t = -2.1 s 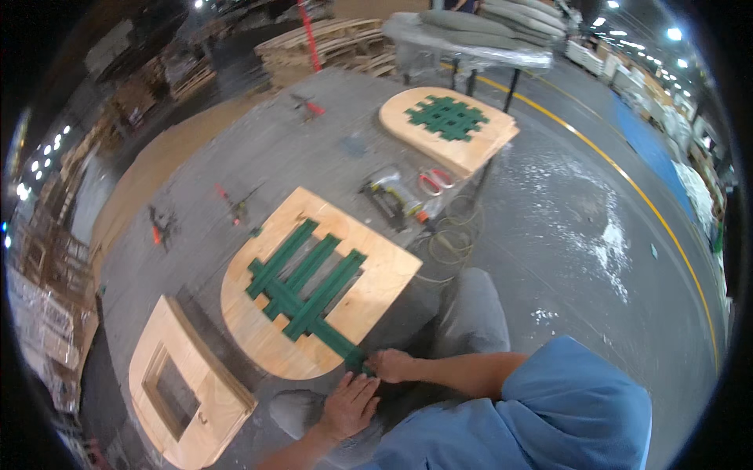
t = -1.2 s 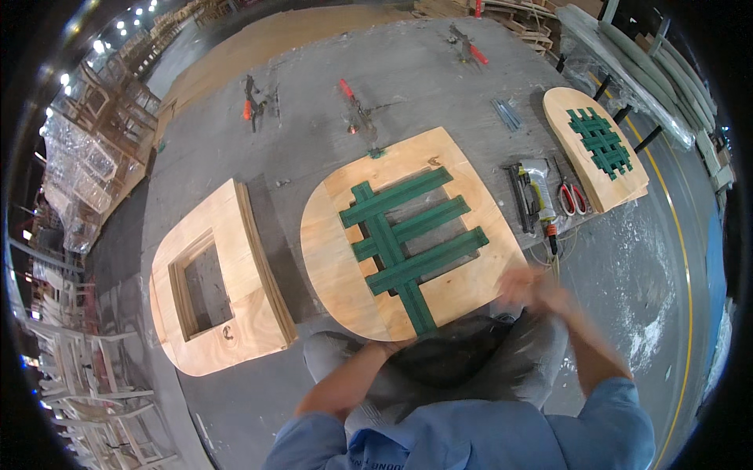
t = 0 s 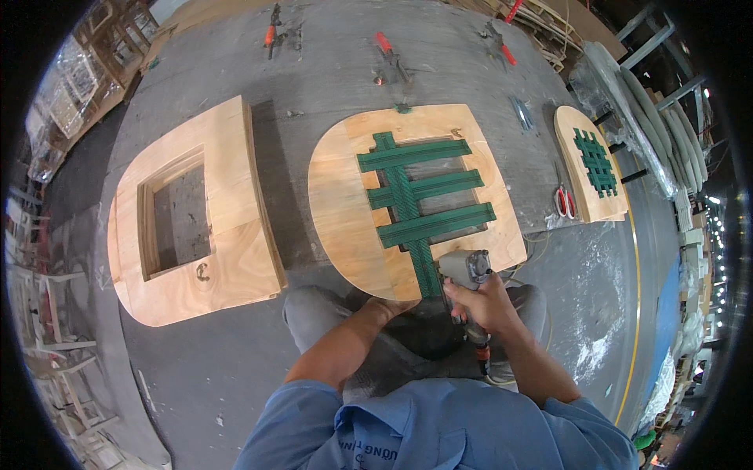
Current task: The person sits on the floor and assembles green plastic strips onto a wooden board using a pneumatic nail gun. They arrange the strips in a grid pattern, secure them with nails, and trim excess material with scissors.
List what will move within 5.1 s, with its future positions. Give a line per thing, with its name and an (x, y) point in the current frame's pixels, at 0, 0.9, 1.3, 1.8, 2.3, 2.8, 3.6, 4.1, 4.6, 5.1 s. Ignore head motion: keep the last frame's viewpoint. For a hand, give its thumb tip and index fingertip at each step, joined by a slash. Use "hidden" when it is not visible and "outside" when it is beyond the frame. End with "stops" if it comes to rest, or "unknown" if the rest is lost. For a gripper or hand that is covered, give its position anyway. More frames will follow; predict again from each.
grey pneumatic staple gun: (466, 284) (453, 286) (454, 291) (493, 298) (467, 282) (457, 280) (523, 228) (546, 202) stops
red and white scissors: (562, 195) (562, 195) (562, 195) (562, 195) (562, 195) (562, 195) (562, 195) (562, 195) (565, 201) (486, 257)
long green webbing strap: (428, 283) (430, 281) (427, 282) (428, 285) (396, 276) (395, 277) (417, 264) (404, 284) (412, 280) (404, 286)
left hand: (424, 280)/(429, 260) (426, 280)/(431, 267) (431, 284)/(431, 265) (429, 274)/(436, 281) (411, 212)/(419, 226) (410, 210)/(416, 222) (421, 253)/(411, 258) (416, 281)/(408, 279) (415, 269)/(405, 272) (406, 220)/(411, 224)
right hand: (448, 286)/(450, 282) (434, 292)/(442, 268) (441, 294)/(443, 281) (470, 290)/(471, 286) (440, 280)/(446, 276) (432, 285)/(440, 273) (507, 197)/(499, 202) (521, 177)/(521, 181) (557, 200)/(559, 184) (478, 270)/(472, 241)

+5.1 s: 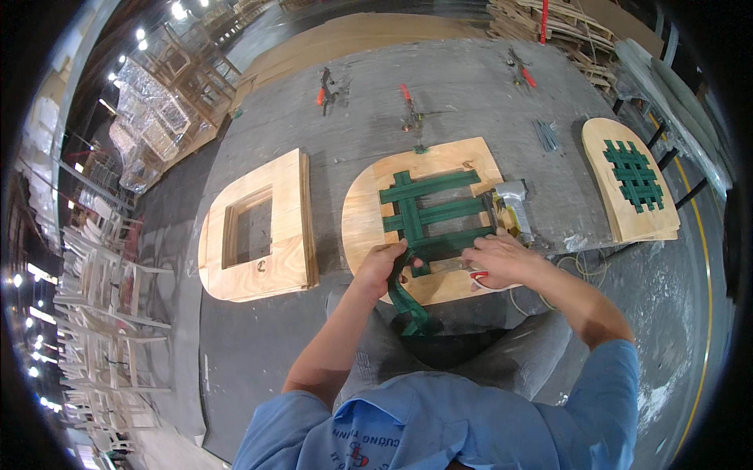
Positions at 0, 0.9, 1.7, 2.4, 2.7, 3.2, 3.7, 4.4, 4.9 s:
grey pneumatic staple gun: (508, 213) (508, 213) (538, 204) (551, 210) stops
red and white scissors: (471, 273) (549, 204) (575, 221) stops
long green webbing strap: (402, 294) (398, 312) (386, 292) (438, 280) (469, 276) (457, 256) (456, 245) (460, 234) (444, 278)
left hand: (404, 240)/(414, 245) (389, 310)/(401, 313) (380, 284)/(393, 282) (431, 255)/(436, 243) (454, 228)/(453, 224) (464, 240)/(458, 235) (443, 213)/(444, 213) (448, 190)/(442, 182) (436, 175)/(434, 173)
right hand: (475, 288)/(471, 261) (539, 214)/(551, 201) (536, 204)/(549, 197) (447, 320)/(444, 318) (474, 320)/(478, 317) (467, 247)/(456, 249) (460, 241)/(449, 247) (460, 265)/(457, 261) (465, 179)/(445, 178)

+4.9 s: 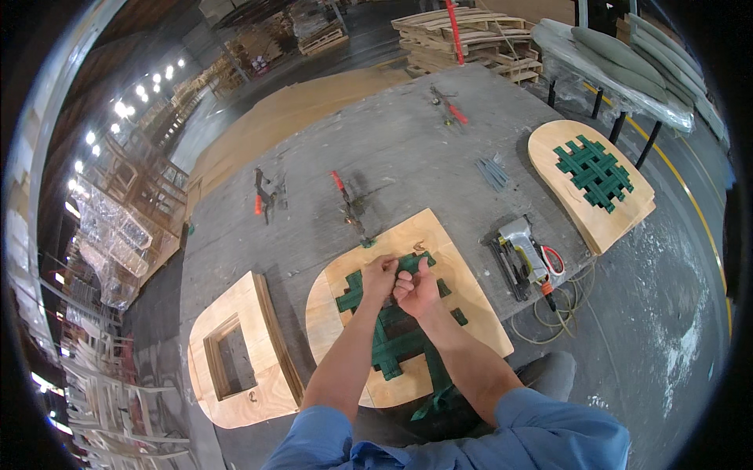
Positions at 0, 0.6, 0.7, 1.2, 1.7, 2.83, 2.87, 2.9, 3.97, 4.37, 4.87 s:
grey pneumatic staple gun: (521, 258) (521, 258) (521, 258) (521, 258) (521, 258) (521, 258) (521, 258) (521, 258) (521, 258) (525, 254) (496, 254)
long green webbing strap: (433, 358) (417, 303) (418, 304) (437, 316) (443, 323) (445, 335) stops
left hand: (398, 258)/(395, 254) (389, 235)/(390, 230) (394, 244)/(394, 230) (408, 260)/(406, 250) (402, 250)/(405, 253) (418, 270)/(406, 253) stops
right hand: (428, 255)/(406, 262) (410, 353)/(408, 345) (414, 360)/(413, 351) (437, 371)/(436, 370) (417, 254)/(414, 245) (410, 244)/(410, 244) (409, 244)/(410, 243) (410, 243)/(411, 242) (532, 223)/(540, 220) (520, 243)/(536, 240) (489, 230)/(493, 228)

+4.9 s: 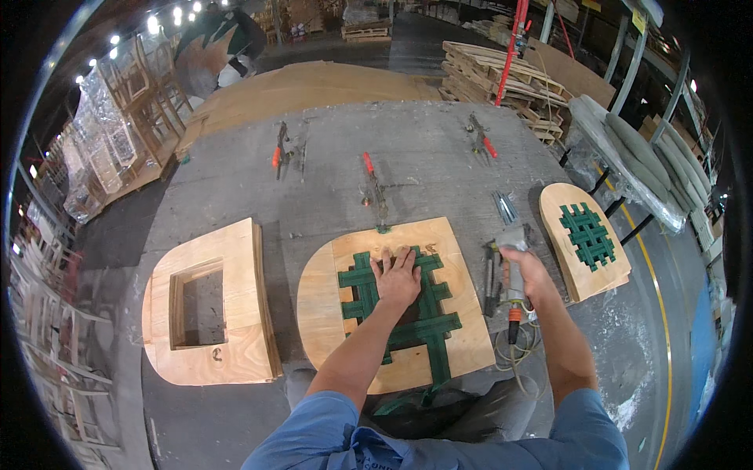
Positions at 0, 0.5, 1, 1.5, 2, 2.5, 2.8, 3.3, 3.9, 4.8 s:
grey pneumatic staple gun: (507, 271) (442, 254) (435, 255) (433, 254) (432, 254) (430, 253) (429, 255) (440, 256) (503, 275) (501, 276)
long green webbing strap: (434, 337) (440, 339) (441, 342) (441, 341) (440, 342) (444, 345) (442, 345) (443, 346) (437, 369) (444, 363)
left hand: (418, 267)/(410, 249) (422, 268)/(416, 250) (420, 266)/(416, 247) (420, 266)/(415, 247) (415, 268)/(411, 251) (418, 272)/(415, 256) (416, 270)/(413, 257) (416, 269)/(414, 257) (421, 414)/(413, 396) (429, 405)/(424, 392)
right hand: (500, 251)/(500, 252) (426, 240)/(431, 242) (418, 244)/(423, 243) (417, 240)/(423, 241) (416, 239)/(421, 242) (412, 242)/(417, 246) (410, 247)/(416, 250) (419, 244)/(425, 246) (497, 247)/(496, 255) (442, 353)/(433, 362)

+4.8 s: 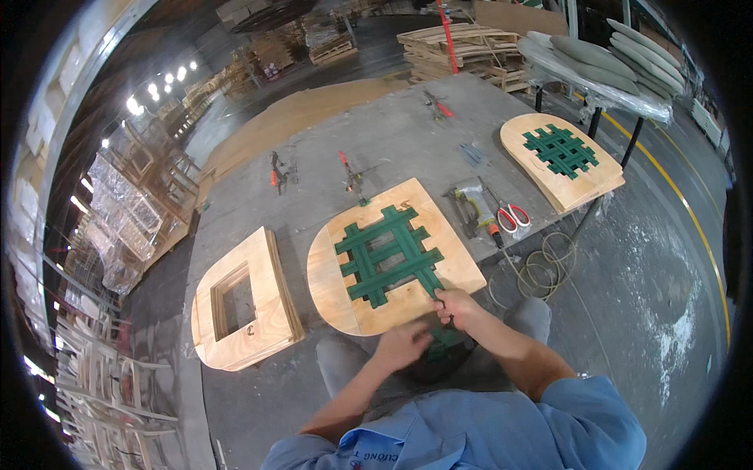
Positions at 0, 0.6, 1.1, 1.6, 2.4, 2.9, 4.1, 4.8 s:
grey pneumatic staple gun: (473, 210) (473, 210) (473, 210) (473, 210) (473, 210) (473, 210) (494, 222) (456, 292)
long green webbing strap: (438, 296) (441, 312) (445, 317) (445, 319) (447, 322) (448, 311) (448, 308) (452, 306)
left hand: (432, 338)/(427, 328) (429, 314)/(440, 286) (431, 310)/(445, 290) (430, 312)/(445, 292) (435, 320)/(447, 294) (455, 317)/(451, 309) (448, 310)/(444, 300) (450, 312)/(446, 302)
right hand: (436, 289)/(429, 299) (446, 319)/(441, 331) (449, 324)/(444, 337) (452, 329)/(447, 342) (455, 335)/(459, 339) (456, 328)/(454, 325) (482, 212)/(492, 209) (440, 293)/(446, 295)

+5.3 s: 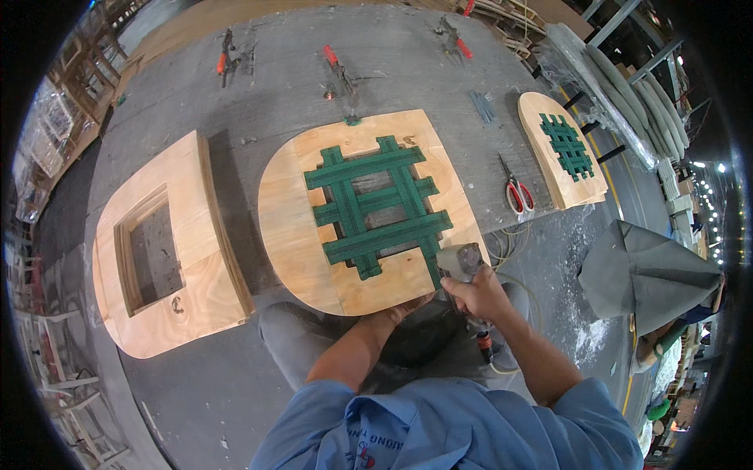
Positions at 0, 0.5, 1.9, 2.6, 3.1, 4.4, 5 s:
grey pneumatic staple gun: (465, 278) (478, 279) (459, 276) (502, 183) (509, 189) stops
red and white scissors: (515, 189) (515, 189) (515, 189) (515, 189) (513, 192) (471, 252) (513, 205)
long green webbing strap: (435, 271) (436, 273) (407, 276) (421, 268) (421, 271) (411, 283) (402, 295)
left hand: (433, 283)/(428, 269) (442, 287)/(439, 278) (421, 211)/(429, 223) (422, 262)/(412, 271) (423, 257)/(411, 266) (427, 219)/(426, 233) (377, 243)/(381, 238)
right hand: (445, 280)/(449, 280) (459, 275)/(460, 273) (440, 278)/(444, 274) (478, 157)/(474, 162) (507, 191)/(512, 180) (466, 264)/(459, 243) (502, 198)/(511, 190)

